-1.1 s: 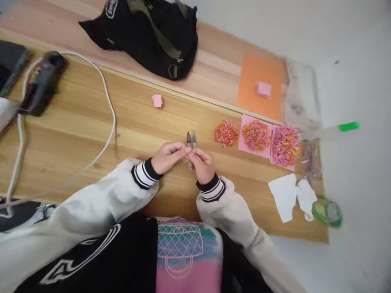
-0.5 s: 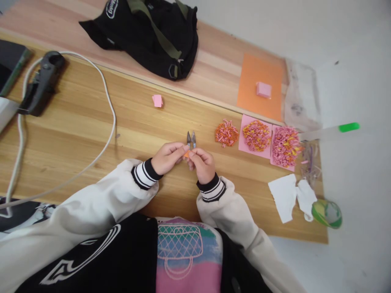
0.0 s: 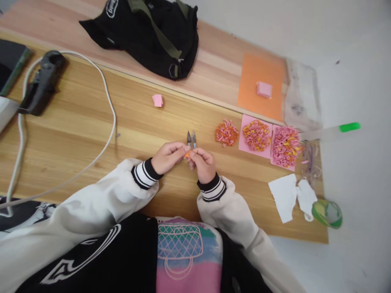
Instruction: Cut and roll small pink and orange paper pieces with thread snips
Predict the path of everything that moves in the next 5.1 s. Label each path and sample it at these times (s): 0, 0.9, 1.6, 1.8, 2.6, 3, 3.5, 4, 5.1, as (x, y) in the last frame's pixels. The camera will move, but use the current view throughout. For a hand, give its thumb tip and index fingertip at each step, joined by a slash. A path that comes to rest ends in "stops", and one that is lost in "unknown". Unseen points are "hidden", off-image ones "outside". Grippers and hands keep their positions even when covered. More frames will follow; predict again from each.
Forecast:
left hand: (192, 148)/(187, 159) (194, 149)/(189, 160) (195, 152)/(187, 161) (198, 154)/(187, 162) (191, 152)/(187, 159) (192, 153)/(186, 160) (194, 155)/(186, 161) (191, 149)/(184, 160) (192, 152)/(183, 160)

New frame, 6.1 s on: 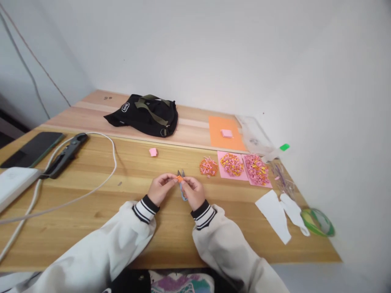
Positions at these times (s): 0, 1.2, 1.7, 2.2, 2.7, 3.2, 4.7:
left hand: (179, 180)/(176, 178) (183, 184)/(182, 183) (183, 184)/(181, 184) (183, 185)/(182, 184) (185, 189)/(183, 182) (184, 187)/(183, 185) (183, 183)/(182, 183)
right hand: (181, 180)/(181, 181) (183, 185)/(183, 187) (182, 187)/(181, 189) (182, 187)/(182, 188) (185, 183)/(185, 186) stops

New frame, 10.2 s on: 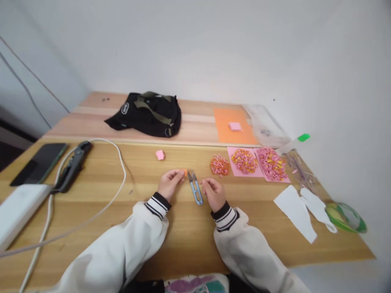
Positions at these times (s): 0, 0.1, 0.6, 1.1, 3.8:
small orange paper piece: (185, 173) (185, 171) (175, 166) stops
blue-handled thread snips: (195, 188) (195, 188) (189, 172) (193, 168) (193, 168)
left hand: (185, 172)/(185, 174) (184, 171)/(184, 173) (174, 166)/(175, 168) stops
right hand: (203, 179)/(201, 185) (200, 178)/(197, 182) (185, 173)/(185, 177) (177, 172)/(177, 171) (184, 166)/(183, 168)

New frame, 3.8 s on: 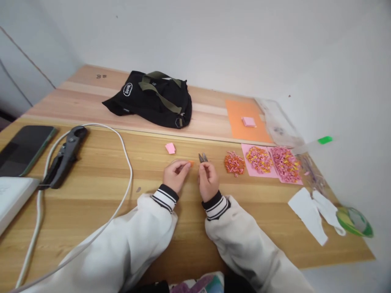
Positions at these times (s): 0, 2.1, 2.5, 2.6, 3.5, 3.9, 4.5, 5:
blue-handled thread snips: (204, 163) (204, 163) (204, 163) (207, 168) (206, 150) stops

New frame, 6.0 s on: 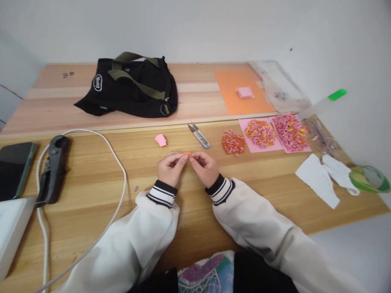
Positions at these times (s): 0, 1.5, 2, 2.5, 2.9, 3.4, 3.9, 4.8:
left hand: (188, 156)/(188, 156) (189, 158)/(186, 160) (190, 159)/(186, 162) (190, 159)/(183, 162) (191, 160)/(183, 164) (193, 162)/(184, 164) (193, 162)/(183, 163) (190, 158)/(189, 156)

